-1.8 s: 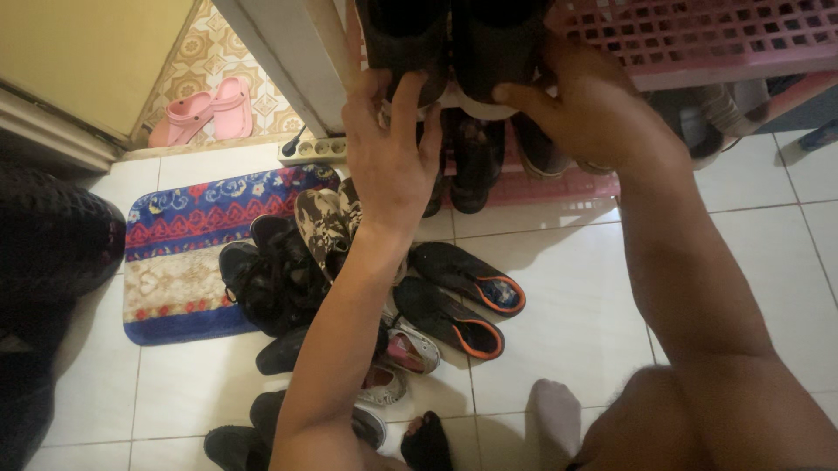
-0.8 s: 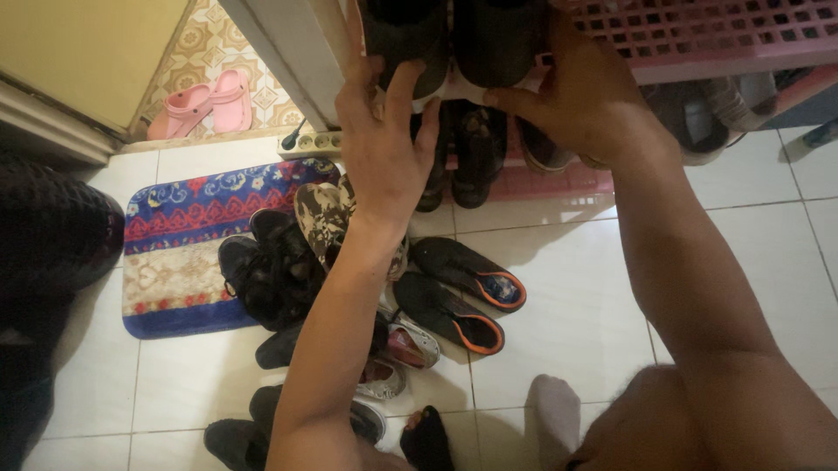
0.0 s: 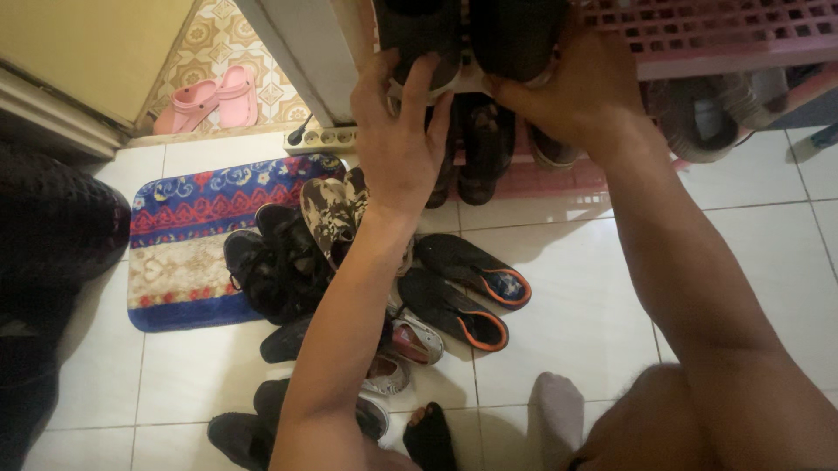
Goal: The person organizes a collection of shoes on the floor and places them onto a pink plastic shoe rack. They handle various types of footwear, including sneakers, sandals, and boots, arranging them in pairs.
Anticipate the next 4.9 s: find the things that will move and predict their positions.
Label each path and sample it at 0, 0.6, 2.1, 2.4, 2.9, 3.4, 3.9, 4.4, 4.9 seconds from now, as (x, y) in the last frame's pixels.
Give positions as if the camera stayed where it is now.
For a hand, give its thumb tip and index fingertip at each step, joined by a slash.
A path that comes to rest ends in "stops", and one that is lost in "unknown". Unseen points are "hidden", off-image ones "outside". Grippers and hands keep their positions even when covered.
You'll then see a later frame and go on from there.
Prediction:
black sneaker with white sole: (418, 26) (423, 34) (409, 87) hidden hidden hidden hidden hidden hidden
black sneaker with white sole: (516, 29) (515, 29) (504, 68) hidden hidden hidden hidden hidden hidden
black dress shoe with red insole: (275, 403) (275, 403) (275, 403) (275, 403) (275, 403) (275, 403) (275, 403) (275, 403) outside
left hand: (444, 92)/(429, 52) (446, 88)/(382, 44) (406, 127)/(356, 76) (307, 233)/(277, 207) (194, 404)/(178, 388) outside/(168, 464) outside outside outside
right hand: (491, 89)/(539, 24) (486, 82)/(539, 17) (514, 123)/(547, 65) (474, 211)/(497, 159) (372, 293)/(377, 249) (312, 349)/(323, 319) (276, 396)/(297, 362) (273, 445)/(295, 417) outside/(304, 463)

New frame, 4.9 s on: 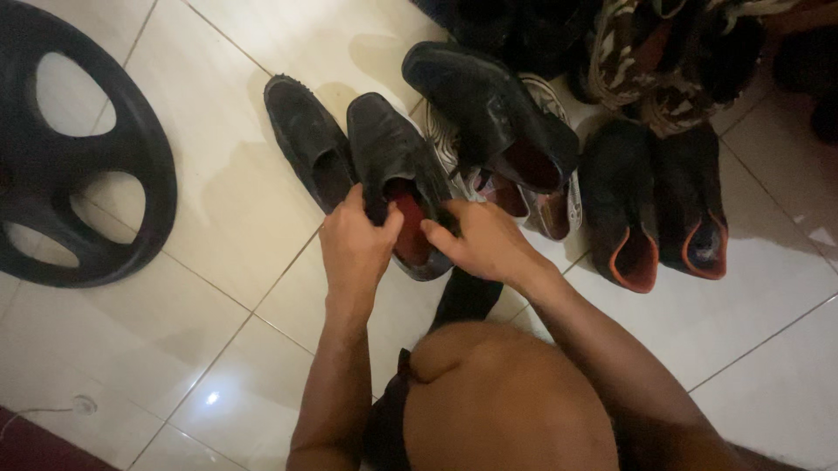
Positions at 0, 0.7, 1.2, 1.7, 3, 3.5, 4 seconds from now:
black dress shoe with red insole: (399, 183) (396, 186) (393, 183) (393, 183) (375, 179) (417, 162) (427, 165)
black dress shoe with red insole: (487, 113) (487, 113) (487, 113) (485, 119) (492, 133) (540, 141) (540, 166)
left hand: (393, 204)/(364, 192) (384, 198)/(365, 189) (385, 194)/(372, 184) (407, 195)/(374, 185) (380, 219)/(360, 185) (427, 211)/(410, 161) (438, 211)/(420, 165)
right hand: (425, 226)/(445, 225) (429, 225)/(447, 226) (427, 223)/(449, 224) (507, 176)/(525, 173) (566, 166)/(572, 164) (630, 191)/(631, 196) (601, 207)/(608, 204)

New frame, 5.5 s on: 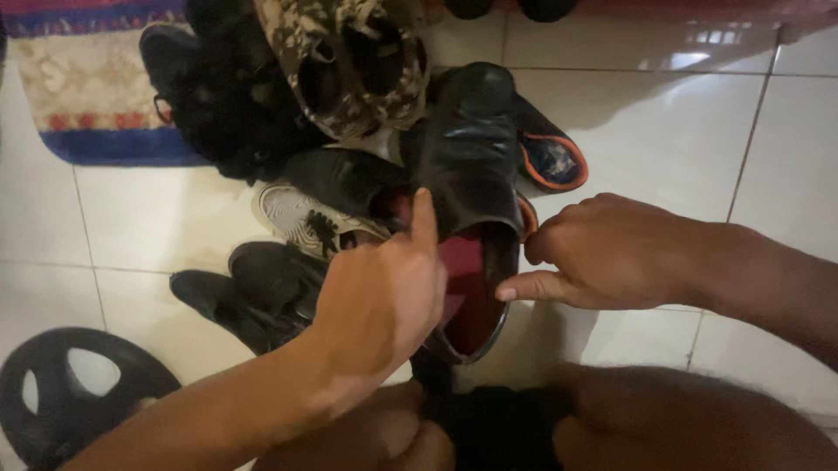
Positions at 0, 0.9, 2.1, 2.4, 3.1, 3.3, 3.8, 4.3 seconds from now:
black dress shoe with red insole: (469, 203) (595, 124) (604, 92) (612, 91) (625, 76) (622, 70) (615, 64) (619, 59)
left hand: (436, 267)/(418, 194) (562, 171)/(549, 111) (574, 157)/(556, 106) (564, 155)/(559, 110) (617, 149)/(585, 103) (611, 161)/(578, 107) (593, 144)/(570, 101) (583, 123)/(573, 83)
right hand: (508, 297)/(579, 282) (593, 206)/(612, 190) (620, 160)/(643, 123) (597, 172)/(627, 131) (633, 137)/(634, 108) (636, 117)/(635, 91) (635, 83)/(637, 71) (597, 123)/(655, 57)

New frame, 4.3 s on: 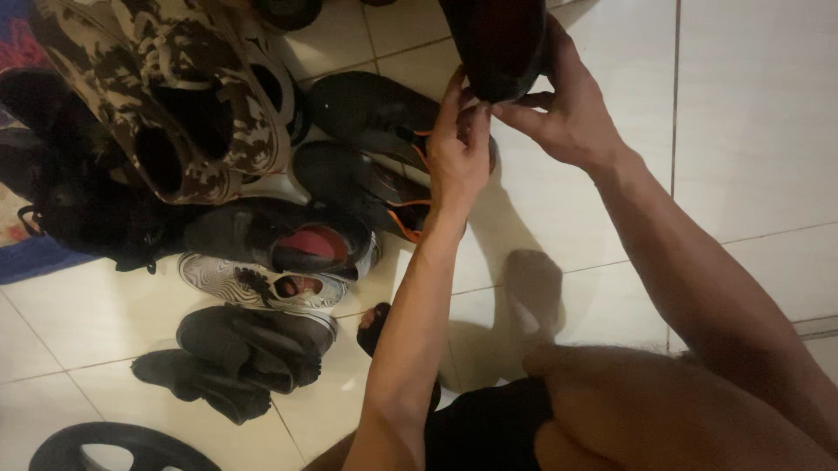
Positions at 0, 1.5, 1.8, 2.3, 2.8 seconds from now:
black dress shoe with red insole: (498, 24) outside outside outside (486, 1)
left hand: (485, 107)/(459, 65) (490, 69)/(461, 25) (483, 72)/(453, 27) (464, 67)/(451, 26) (479, 72)/(463, 28)
right hand: (493, 110)/(538, 9) (486, 52)/outside (485, 48)/outside (479, 39)/outside (487, 20)/outside

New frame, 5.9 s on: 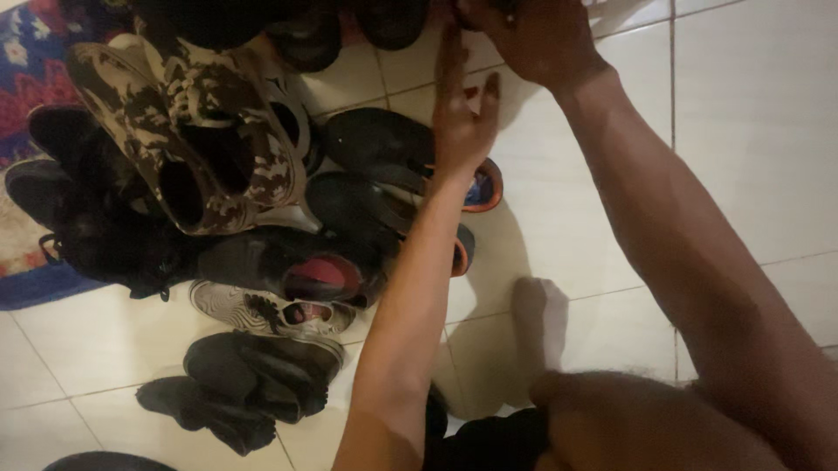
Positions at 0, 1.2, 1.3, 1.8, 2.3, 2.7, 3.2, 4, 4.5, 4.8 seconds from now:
black dress shoe with red insole: (280, 266) (280, 266) (280, 266) (280, 266) (280, 266) (280, 266) (280, 266) (257, 294) (269, 282) (263, 287)
left hand: (492, 79)/(457, 31) (479, 53)/outside (477, 58)/outside (393, 170)/(374, 107) (298, 299)/(264, 249) (273, 358)/(234, 322) (272, 334)/(243, 310) (307, 305)/(272, 304) (310, 300)/(263, 298) (308, 304)/(247, 299)
right hand: (471, 8)/(486, 1) (476, 42)/outside (475, 50)/outside (449, 84)/(474, 19) (390, 190)/(396, 112) (347, 272)/(351, 208) (315, 311)/(332, 265) (317, 289)/(312, 243) (318, 271)/(311, 231) (313, 270)/(304, 232)

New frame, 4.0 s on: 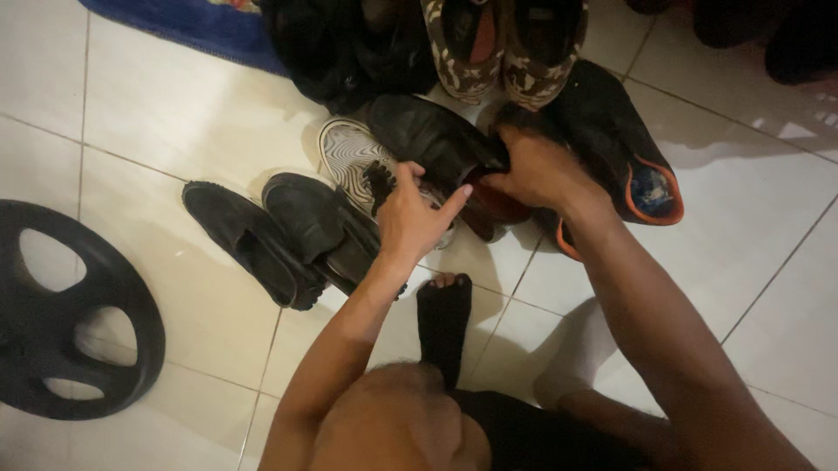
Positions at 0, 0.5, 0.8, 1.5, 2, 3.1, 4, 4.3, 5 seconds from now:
black dress shoe with red insole: (443, 147) (441, 145) (435, 145) (426, 148) (416, 147) (406, 142) (444, 118) (460, 111) (555, 133)
left hand: (467, 190)/(418, 168) (464, 187)/(399, 157) (464, 189)/(380, 147) (466, 195)/(382, 147) (440, 202)/(375, 152) (415, 196)/(366, 153) (440, 187)/(394, 122) (448, 177)/(403, 107) (491, 196)/(464, 99)
right hand: (485, 182)/(499, 139) (480, 168)/(490, 129) (479, 164)/(490, 125) (476, 166)/(488, 129) (462, 176)/(476, 132) (452, 194)/(474, 140) (498, 193)/(531, 168) (518, 187)/(558, 173) (587, 204)/(616, 184)

